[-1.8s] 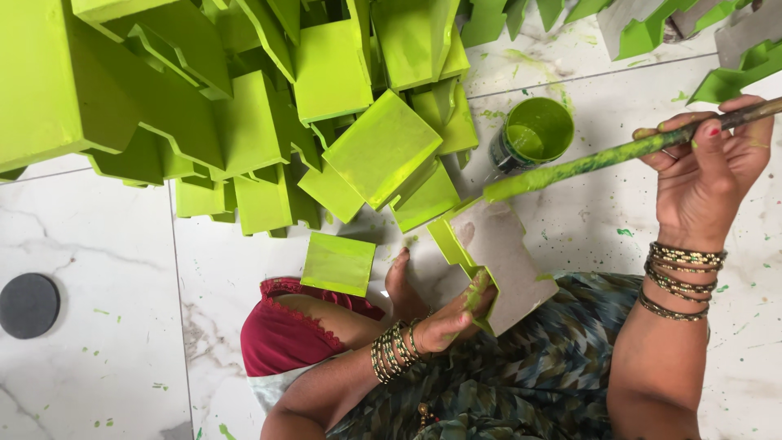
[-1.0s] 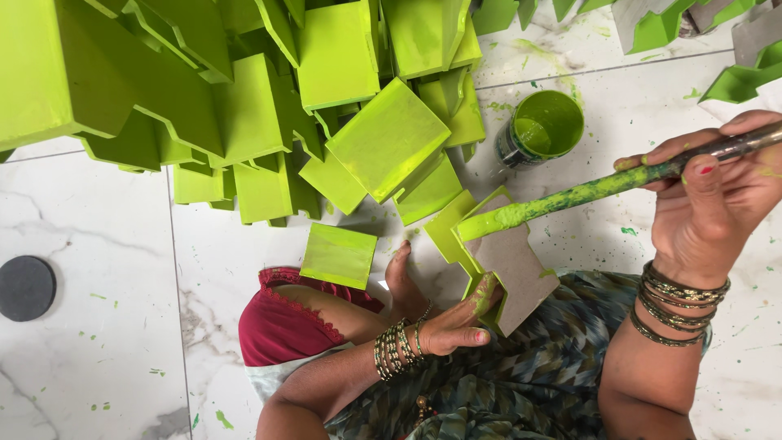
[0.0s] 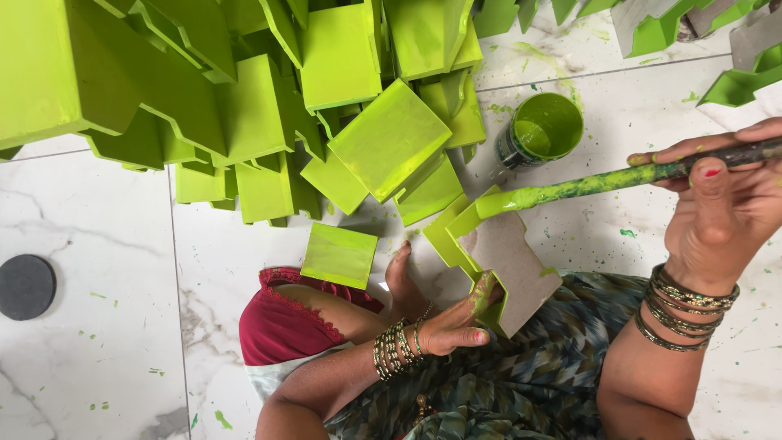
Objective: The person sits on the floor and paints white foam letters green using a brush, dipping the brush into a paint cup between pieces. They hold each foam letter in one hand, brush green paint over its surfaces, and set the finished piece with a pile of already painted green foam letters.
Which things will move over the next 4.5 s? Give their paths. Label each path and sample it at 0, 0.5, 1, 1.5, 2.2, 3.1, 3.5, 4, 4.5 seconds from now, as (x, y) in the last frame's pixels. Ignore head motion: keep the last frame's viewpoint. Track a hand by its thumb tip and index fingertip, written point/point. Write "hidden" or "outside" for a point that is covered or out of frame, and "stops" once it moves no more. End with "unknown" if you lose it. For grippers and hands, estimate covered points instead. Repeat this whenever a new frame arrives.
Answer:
paintbrush with green-stained handle: (638, 175) (664, 161) (626, 191) (628, 186) (666, 163) (665, 153) (636, 193) (629, 193) (661, 173)
left hand: (482, 336)/(499, 271) (406, 247)/(499, 269) (488, 334)/(500, 271) (405, 247)/(495, 259) (407, 247)/(494, 255) (405, 250)/(497, 258) (405, 245)/(488, 256) (404, 243)/(493, 253) (404, 242)/(489, 249)
right hand: (705, 162)/(726, 150) (738, 151)/(739, 137) (705, 173)/(723, 161) (686, 171)/(711, 161) (744, 150)/(713, 152) (736, 144)/(720, 138) (714, 171)/(730, 156) (689, 177)/(713, 163) (731, 156)/(730, 144)

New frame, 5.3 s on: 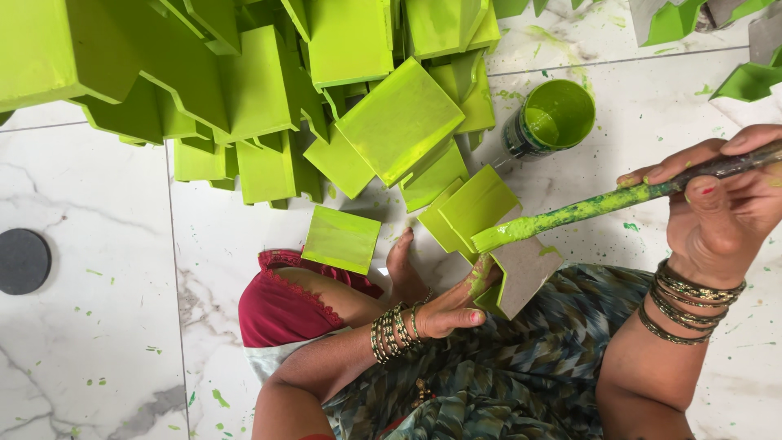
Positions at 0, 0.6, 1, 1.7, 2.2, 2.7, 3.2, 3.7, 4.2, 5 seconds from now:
paintbrush with green-stained handle: (635, 196) (673, 175) (677, 170) (677, 216) (650, 205) (638, 207) (650, 239) (659, 259) (618, 253) (632, 279)
left hand: (409, 232)/(494, 239) (409, 231)/(494, 241) (408, 230)/(487, 235) (410, 231)/(493, 239) (428, 249)/(503, 242) (412, 234)/(496, 239) (413, 234)/(497, 240) (475, 295)/(499, 244) (437, 252)/(506, 245) (449, 265)/(502, 254)
right hand: (700, 179)/(722, 163) (751, 158)/(743, 146) (775, 158)/(737, 160) (732, 212)/(704, 213) (682, 207)/(712, 211) (677, 217)/(712, 217) (693, 253)/(734, 249) (700, 273)/(712, 270) (647, 260)/(699, 251) (644, 282)/(673, 280)

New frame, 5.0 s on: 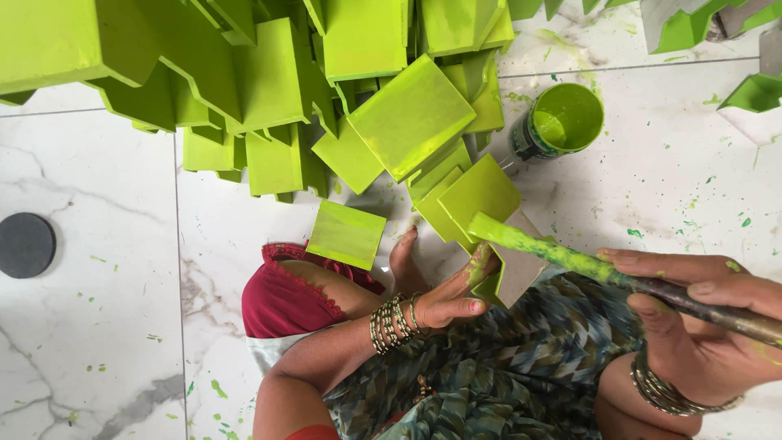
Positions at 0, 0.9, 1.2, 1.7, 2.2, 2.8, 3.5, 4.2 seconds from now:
paintbrush with green-stained handle: (635, 284) (624, 277) (567, 291) (508, 293) (490, 293) (484, 306) (602, 277) (651, 280)
partly painted foam letter: (487, 231) (497, 238) (500, 240) (500, 231) stops
left hand: (452, 264)/(505, 256) (495, 309)/(508, 253) (510, 325)/(509, 249) (522, 326)/(536, 266) (525, 325)/(543, 279) (520, 313)/(539, 262) (473, 270)/(515, 236) (462, 255)/(510, 231)
right hand: (647, 286)/(676, 286) (708, 309)/(706, 285) (568, 300)/(610, 288) (495, 308)/(541, 305) (481, 308)/(517, 302) (477, 323)/(512, 315) (638, 316)/(644, 257) (636, 279)/(704, 281)

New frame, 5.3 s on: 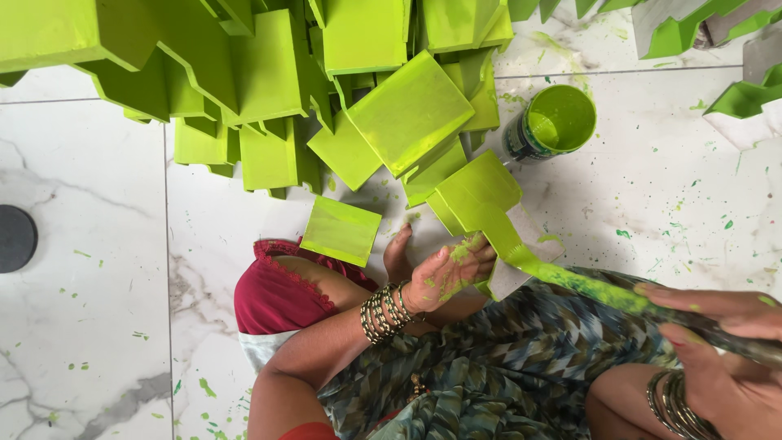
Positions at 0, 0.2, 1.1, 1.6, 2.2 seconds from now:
paintbrush with green-stained handle: (654, 309) (655, 293) (658, 251) (680, 301) (680, 299)
left hand: (448, 243)/(503, 228) (448, 241)/(503, 230) (451, 242)/(508, 232) (443, 231)/(498, 231) (438, 224)/(498, 226)
right hand: (670, 322)/(718, 311) (673, 303)/(729, 306) (667, 270)/(713, 278) (706, 305)/(707, 302) (708, 312)/(703, 306)

